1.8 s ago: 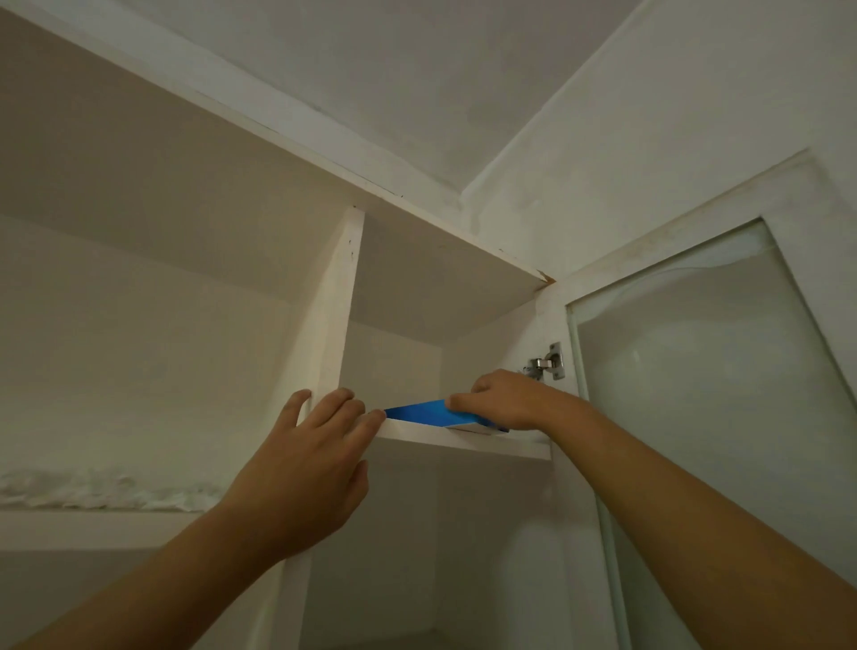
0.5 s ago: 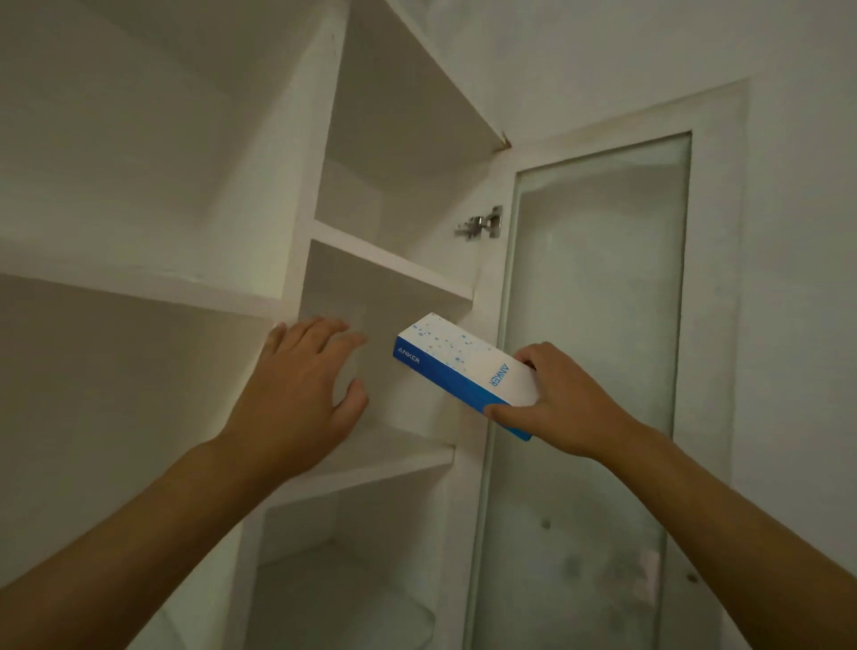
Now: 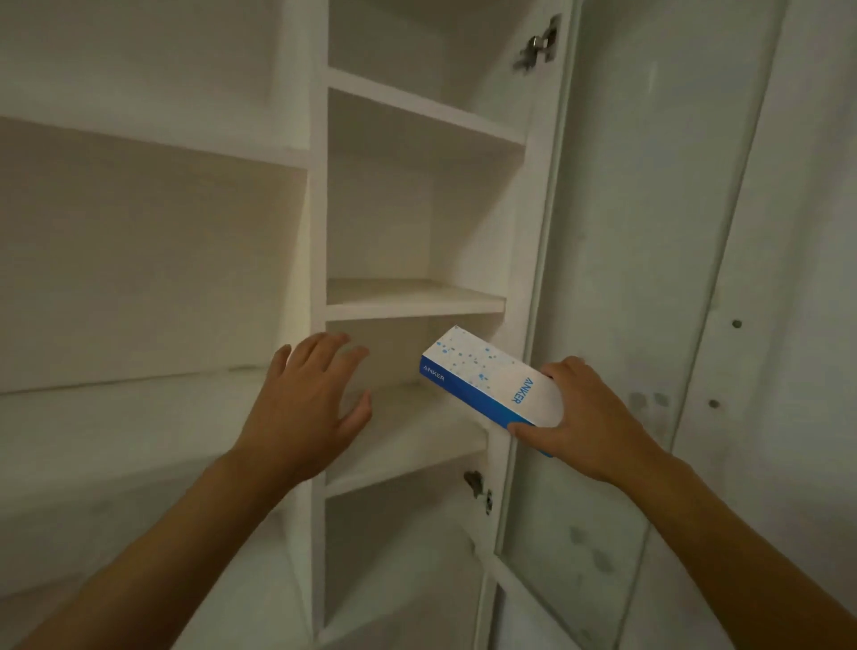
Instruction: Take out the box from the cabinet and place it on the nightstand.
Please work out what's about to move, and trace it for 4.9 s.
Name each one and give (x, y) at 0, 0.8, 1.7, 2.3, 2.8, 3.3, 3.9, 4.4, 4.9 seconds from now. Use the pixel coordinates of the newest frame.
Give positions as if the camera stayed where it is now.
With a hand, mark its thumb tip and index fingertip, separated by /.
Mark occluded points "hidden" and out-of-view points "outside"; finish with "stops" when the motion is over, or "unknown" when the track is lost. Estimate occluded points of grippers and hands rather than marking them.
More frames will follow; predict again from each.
blue and white Anker box: (490, 386) outside hidden hidden hidden hidden hidden hidden hidden
left hand: (367, 392)/(363, 352) outside unknown
right hand: (509, 427)/(532, 384) outside/(286, 647) unknown

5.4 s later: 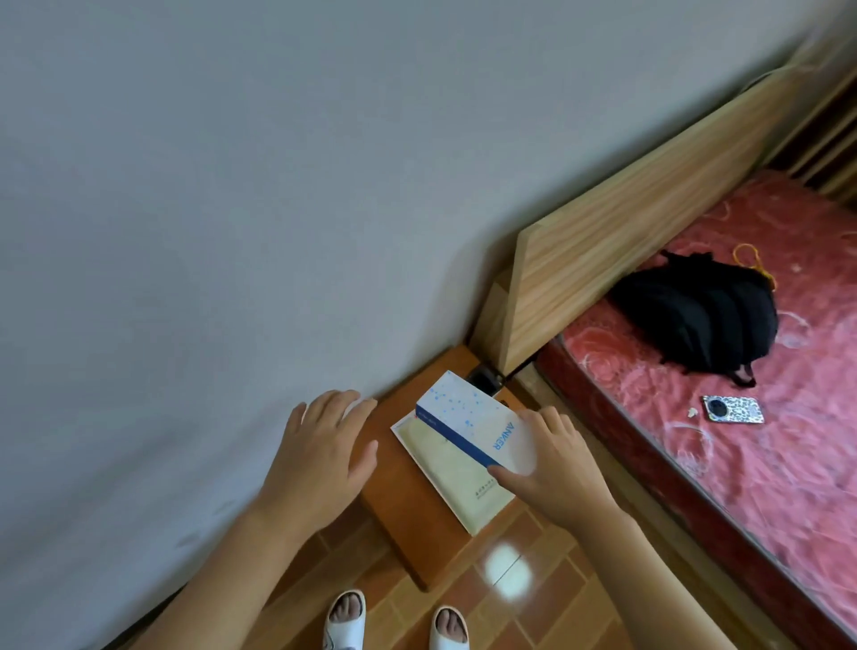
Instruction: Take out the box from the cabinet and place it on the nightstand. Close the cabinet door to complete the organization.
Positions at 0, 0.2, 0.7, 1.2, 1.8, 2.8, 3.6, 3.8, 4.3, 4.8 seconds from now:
blue and white Anker box: (473, 423) (465, 425) (465, 452) (465, 453) (471, 462) (471, 462) hidden hidden hidden hidden
left hand: (373, 441)/(370, 403) (381, 435)/(383, 403) (392, 460)/(394, 437) (391, 461)/(391, 439) (422, 434)/(421, 399) outside unknown
right hand: (490, 463)/(514, 414) (475, 460)/(505, 417) (465, 479)/(493, 450) (466, 480)/(493, 449) (522, 473)/(548, 432) outside unknown

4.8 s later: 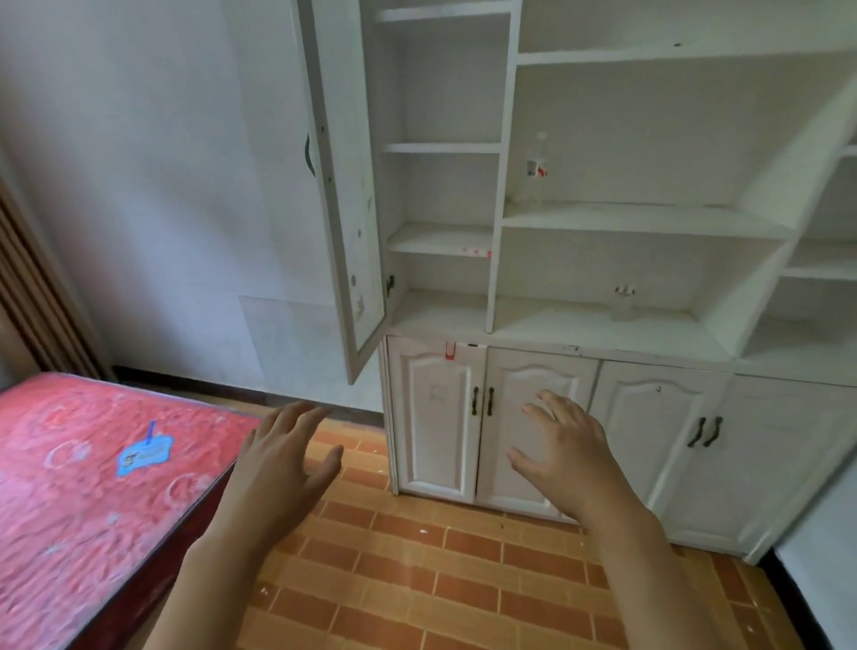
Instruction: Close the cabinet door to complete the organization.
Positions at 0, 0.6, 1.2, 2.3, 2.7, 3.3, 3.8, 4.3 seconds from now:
white glass cabinet door with butterfly stickers: (344, 154) (344, 154) (344, 154) (363, 148) (384, 141) (418, 134) (435, 130) (439, 130)
left hand: (338, 445)/(330, 408) (312, 302)/(310, 288) (312, 253)/(309, 235) (347, 240)/(350, 222) (381, 238)/(386, 217) (436, 233)/(441, 208) (469, 225)/(472, 203) (475, 222)/(478, 199)
right hand: (509, 443)/(523, 400) (408, 292)/(417, 266) (351, 205)/(348, 178) (367, 177)/(349, 155) (410, 179)/(390, 154) (459, 189)/(449, 164) (492, 186)/(487, 164) (496, 181)/(495, 163)

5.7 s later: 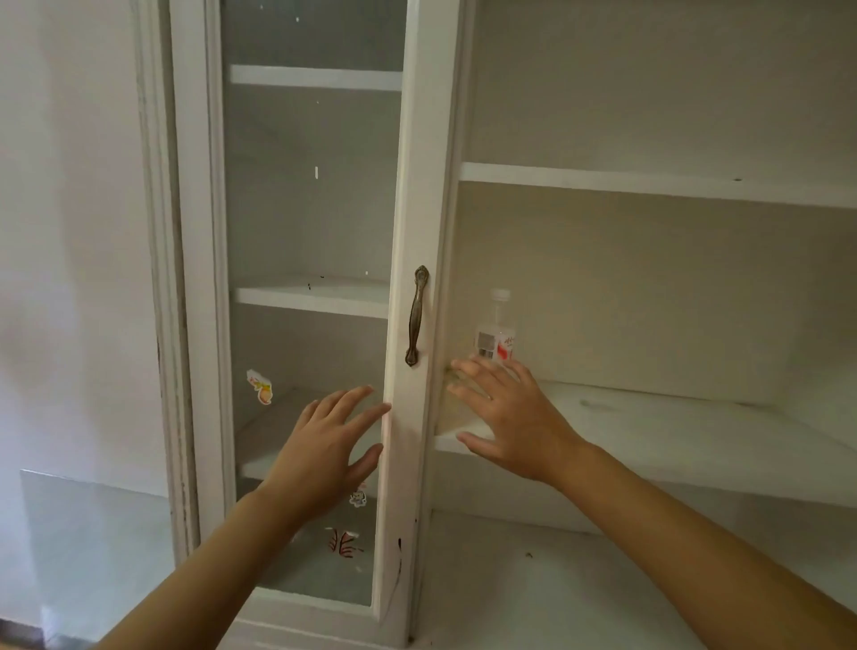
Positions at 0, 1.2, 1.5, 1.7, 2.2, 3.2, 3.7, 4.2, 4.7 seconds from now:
left hand: (382, 443)/(389, 399) outside outside outside outside outside outside outside outside
right hand: (460, 432)/(456, 388) outside outside unknown

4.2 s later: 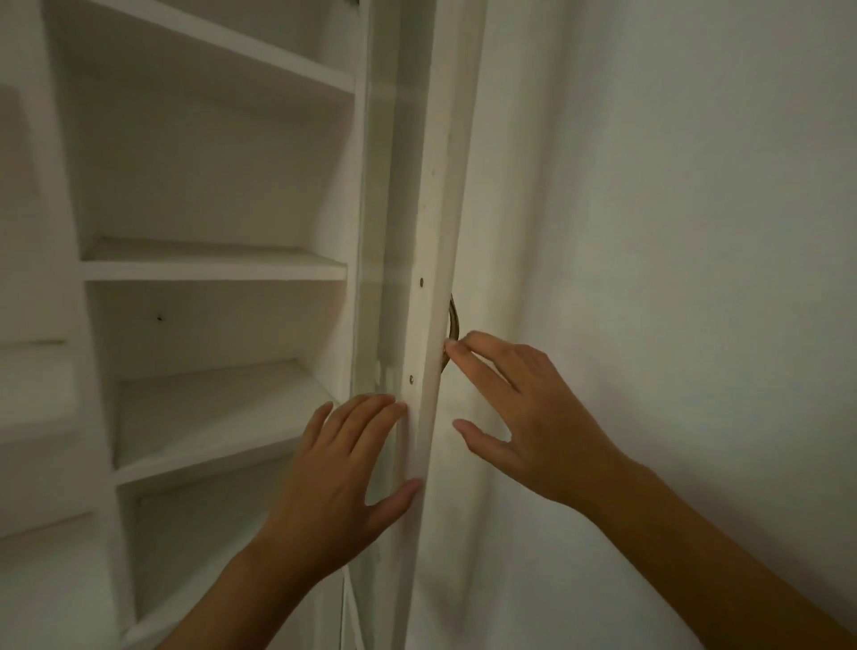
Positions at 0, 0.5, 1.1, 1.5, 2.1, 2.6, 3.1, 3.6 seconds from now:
white glass cabinet door with small stickers: (408, 281) (306, 275) (238, 223) (208, 210) (182, 206) (178, 209) (184, 218) (188, 219)
left hand: (425, 480)/(404, 410) (253, 478)/(243, 409) (123, 434)/(100, 368) (93, 405)/(82, 358) (64, 388)/(80, 351) (79, 398)/(77, 357) (85, 394)/(80, 359) (70, 400)/(57, 360)
right hand: (454, 415)/(454, 343) (294, 388)/(284, 324) (148, 333)/(129, 275) (121, 327)/(100, 264) (106, 331)/(91, 259) (114, 331)/(96, 260) (113, 326)/(102, 260) (117, 339)/(87, 254)

